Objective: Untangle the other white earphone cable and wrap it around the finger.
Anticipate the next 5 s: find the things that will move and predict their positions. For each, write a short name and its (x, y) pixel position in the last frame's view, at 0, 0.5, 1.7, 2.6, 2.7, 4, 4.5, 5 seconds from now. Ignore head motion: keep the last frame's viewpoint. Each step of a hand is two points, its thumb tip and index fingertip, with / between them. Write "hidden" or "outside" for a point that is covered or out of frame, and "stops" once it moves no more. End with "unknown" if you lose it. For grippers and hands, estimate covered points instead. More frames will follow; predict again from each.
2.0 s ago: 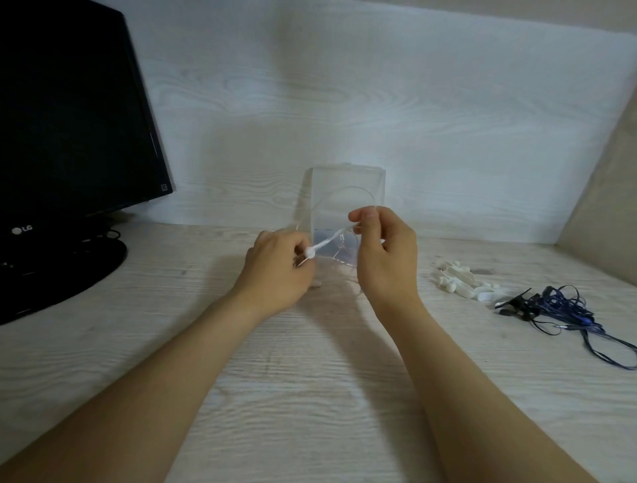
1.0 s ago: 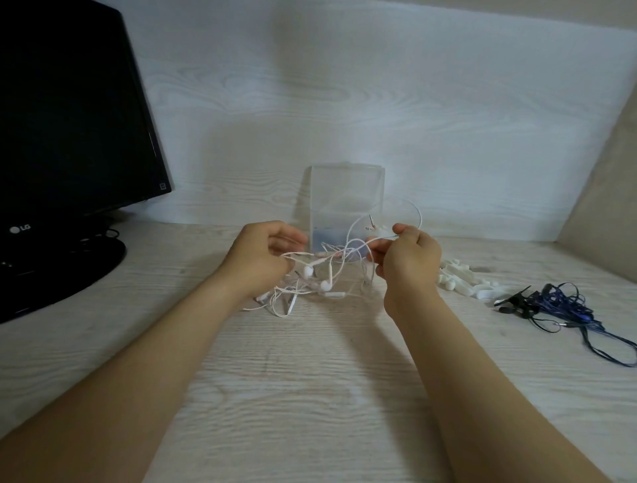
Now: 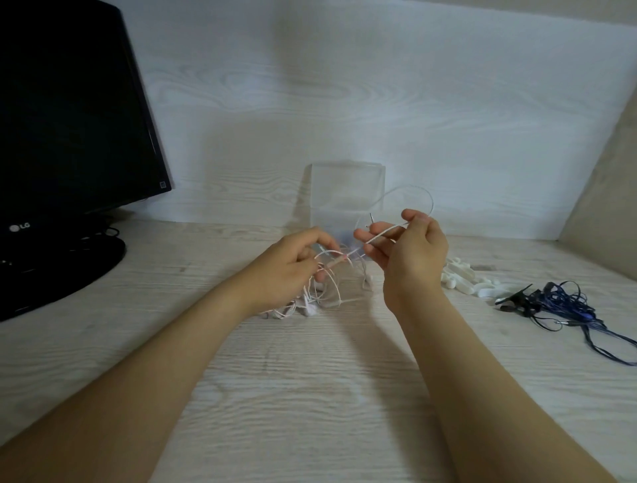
white earphones: (366, 243) (391, 216) (336, 231) (341, 259) (341, 260) (316, 255) stops
white earphones: (307, 293) (317, 275) (311, 277) (301, 270) (303, 271) (294, 275) (297, 280) (305, 288)
left hand: (306, 260)/(340, 250) (302, 252)/(310, 270) (308, 252)/(301, 260) (306, 264)/(304, 247) (312, 269)/(309, 249) (307, 248)/(312, 246) (313, 255)/(323, 257) (305, 256)/(294, 270)
right hand: (423, 221)/(403, 216) (434, 208)/(415, 197) (373, 213)/(359, 213) (408, 222)/(402, 213) (396, 219)/(378, 216) (323, 253)/(329, 254) (316, 255)/(319, 262) (323, 255)/(323, 256)

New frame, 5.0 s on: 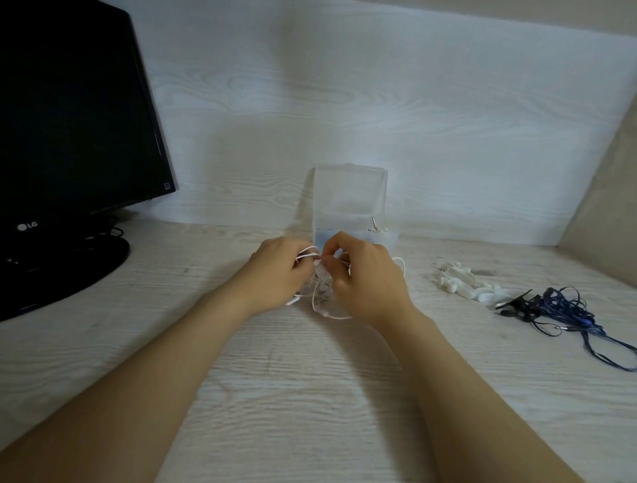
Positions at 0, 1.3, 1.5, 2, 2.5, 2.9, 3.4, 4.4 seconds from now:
white earphones: (320, 262) (320, 247) (326, 243) (334, 234) (332, 233) (328, 237) (336, 223) (312, 257)
white earphones: (308, 290) (301, 283) (306, 282) (309, 277) (312, 287) (310, 284) (304, 292) (187, 275)
left hand: (308, 258)/(297, 272) (319, 257)/(328, 251) (325, 256)/(330, 243) (324, 239)/(324, 244) (333, 243)/(334, 250) (329, 249)/(331, 247) (319, 264)/(324, 258) (325, 258)/(347, 237)
right hand: (325, 258)/(326, 259) (332, 243)/(325, 253) (339, 239)/(330, 247) (345, 228)/(339, 239) (341, 232)/(332, 241) (335, 242)/(326, 244) (341, 225)/(336, 231) (325, 246)/(320, 246)

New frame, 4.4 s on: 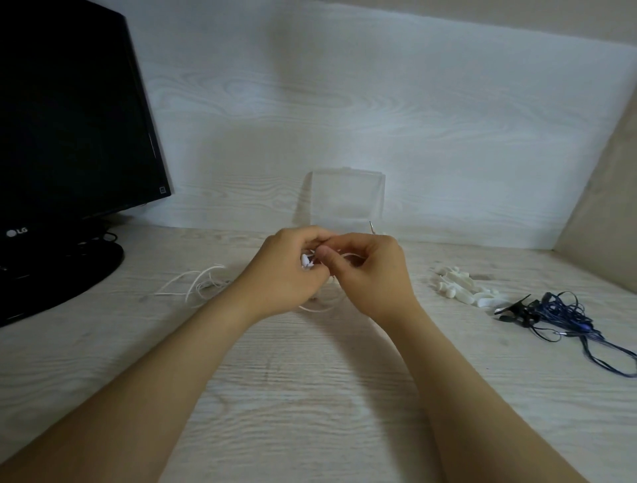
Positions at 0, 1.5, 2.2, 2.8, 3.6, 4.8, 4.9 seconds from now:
white earphones: (311, 263) (304, 265) (309, 258) (294, 249) (305, 239) (291, 228) (290, 231)
left hand: (323, 264)/(346, 243) (303, 243)/(321, 239) (310, 220)/(331, 223) (291, 240)/(306, 236) (310, 217)/(321, 215) (293, 232)/(308, 206) (285, 238)/(301, 217)
right hand: (323, 252)/(318, 252) (316, 275)/(307, 285) (324, 247)/(320, 259) (319, 261)/(323, 285) (316, 263)/(310, 283) (307, 267)/(308, 286) (305, 278)/(302, 292)

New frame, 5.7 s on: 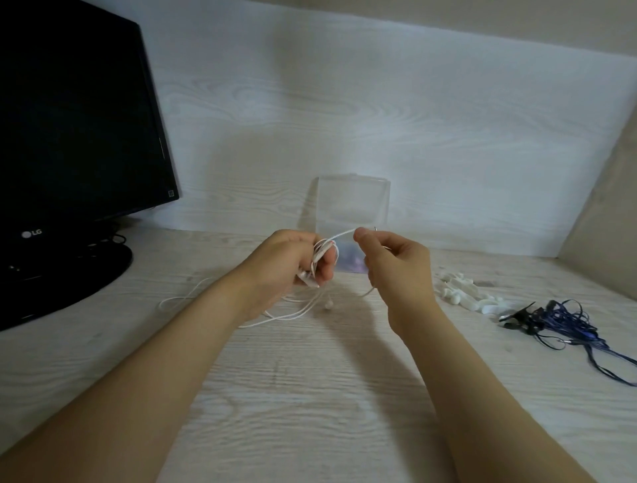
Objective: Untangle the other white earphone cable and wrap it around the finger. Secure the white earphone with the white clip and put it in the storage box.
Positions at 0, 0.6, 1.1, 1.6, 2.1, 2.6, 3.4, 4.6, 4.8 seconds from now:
white earphones: (321, 255) (307, 239) (328, 250) (312, 228) (326, 263) (321, 254) (337, 263) (315, 265) (320, 261)
left hand: (309, 266)/(331, 267) (294, 255)/(324, 238) (320, 260)/(341, 261) (307, 214)/(328, 211) (317, 256)/(320, 278) (318, 245)/(346, 252) (326, 269)/(347, 277) (313, 248)/(317, 262) (319, 249)/(313, 260)
right hand: (362, 232)/(356, 242) (319, 270)/(316, 284) (372, 225)/(360, 231) (333, 251)/(330, 272) (346, 245)/(334, 252) (362, 246)/(359, 257) (326, 251)/(334, 262) (328, 247)/(323, 280) (328, 253)/(322, 270)

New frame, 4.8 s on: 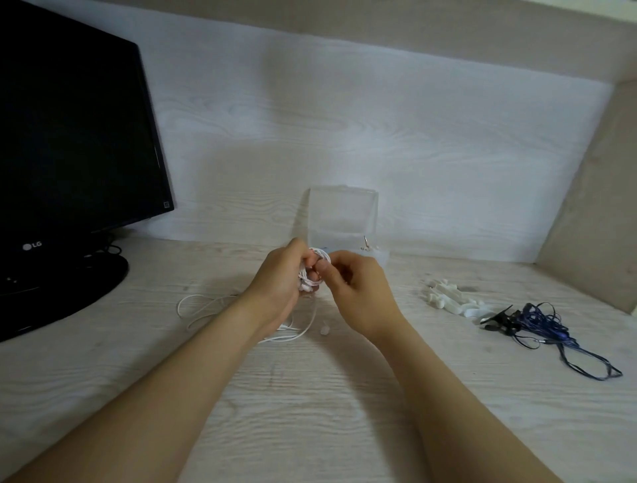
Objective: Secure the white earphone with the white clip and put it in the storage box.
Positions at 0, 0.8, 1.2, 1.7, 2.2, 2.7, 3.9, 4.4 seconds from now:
white earphones: (314, 269) (361, 274) (387, 290) (347, 269) (326, 262) (320, 259) (324, 260) (333, 260)
left hand: (312, 258)/(307, 269) (354, 263)/(365, 267) (388, 279)/(394, 282) (346, 259)/(353, 268) (321, 252)/(337, 259) (313, 248)/(328, 258) (320, 252)/(333, 255) (326, 254)/(342, 262)
right hand: (321, 262)/(315, 277) (398, 254)/(395, 274) (430, 301)/(425, 289) (398, 283)/(395, 276) (345, 258)/(351, 243) (353, 253)/(363, 215) (339, 263)/(340, 254) (345, 258)/(349, 247)

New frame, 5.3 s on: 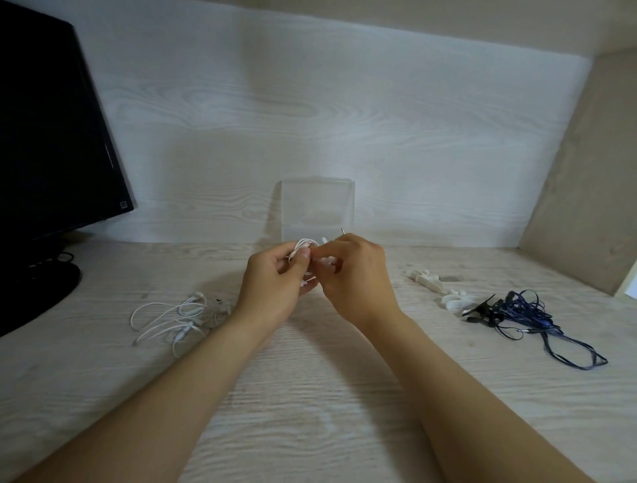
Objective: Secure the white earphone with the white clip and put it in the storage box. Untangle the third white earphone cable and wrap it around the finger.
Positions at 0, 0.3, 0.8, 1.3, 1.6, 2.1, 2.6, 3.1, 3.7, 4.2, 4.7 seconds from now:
white earphones: (305, 255) (305, 256) (303, 255) (304, 254) (295, 252) (286, 257) (306, 214) (318, 229) (330, 244) stops
white earphones: (181, 321) (181, 321) (181, 321) (181, 321) (181, 321) (181, 321) (181, 321) (181, 321) (181, 321) (228, 325) (219, 328)
white clip: (326, 256) (323, 259) (308, 253) (306, 248) (291, 244) (286, 245) (305, 208) (318, 224) (331, 240) stops
left hand: (304, 250)/(320, 245) (304, 251)/(319, 242) (295, 247)/(316, 243) (317, 253)/(324, 240) (306, 242)/(293, 231) (294, 246)/(295, 247) (309, 218)/(306, 211) (339, 233)/(329, 234) (317, 219)/(316, 228) (238, 258)/(261, 265) (222, 274)/(241, 287)
right hand: (317, 254)/(305, 263) (312, 251)/(323, 238) (307, 268)/(300, 239) (303, 265)/(315, 228) (311, 267)/(297, 248) (313, 260)/(303, 262) (350, 260)/(341, 254) (360, 253)/(352, 252) (348, 260)/(340, 261) (263, 285)/(253, 260) (267, 287)/(266, 287)

